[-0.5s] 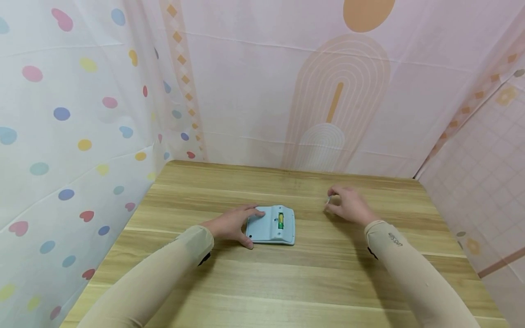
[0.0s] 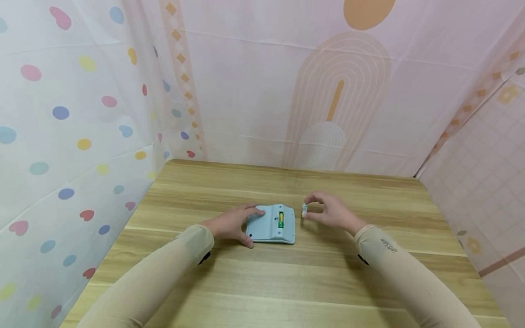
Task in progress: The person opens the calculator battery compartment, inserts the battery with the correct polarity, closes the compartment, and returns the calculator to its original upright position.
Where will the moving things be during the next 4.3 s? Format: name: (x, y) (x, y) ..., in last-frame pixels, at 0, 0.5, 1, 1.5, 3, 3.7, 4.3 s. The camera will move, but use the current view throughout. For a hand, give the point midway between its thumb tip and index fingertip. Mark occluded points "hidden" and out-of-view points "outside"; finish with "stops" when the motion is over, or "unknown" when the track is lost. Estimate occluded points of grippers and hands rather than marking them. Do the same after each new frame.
small light blue battery cover: (304, 210) (290, 218) (288, 219) (283, 221) stops
right hand: (291, 210) (276, 220) (272, 221) (267, 222) (277, 213) stops

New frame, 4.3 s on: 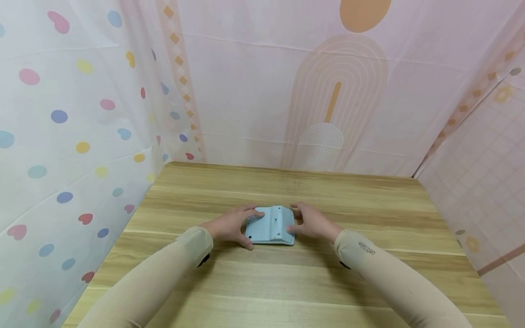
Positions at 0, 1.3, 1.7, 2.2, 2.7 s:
light blue calculator: (270, 225) (270, 224) (270, 223) (276, 218) (277, 213)
left hand: (247, 229) (248, 228) (248, 227) (251, 220) (252, 212)
right hand: (277, 216) (268, 223) (270, 222) (277, 217) (280, 212)

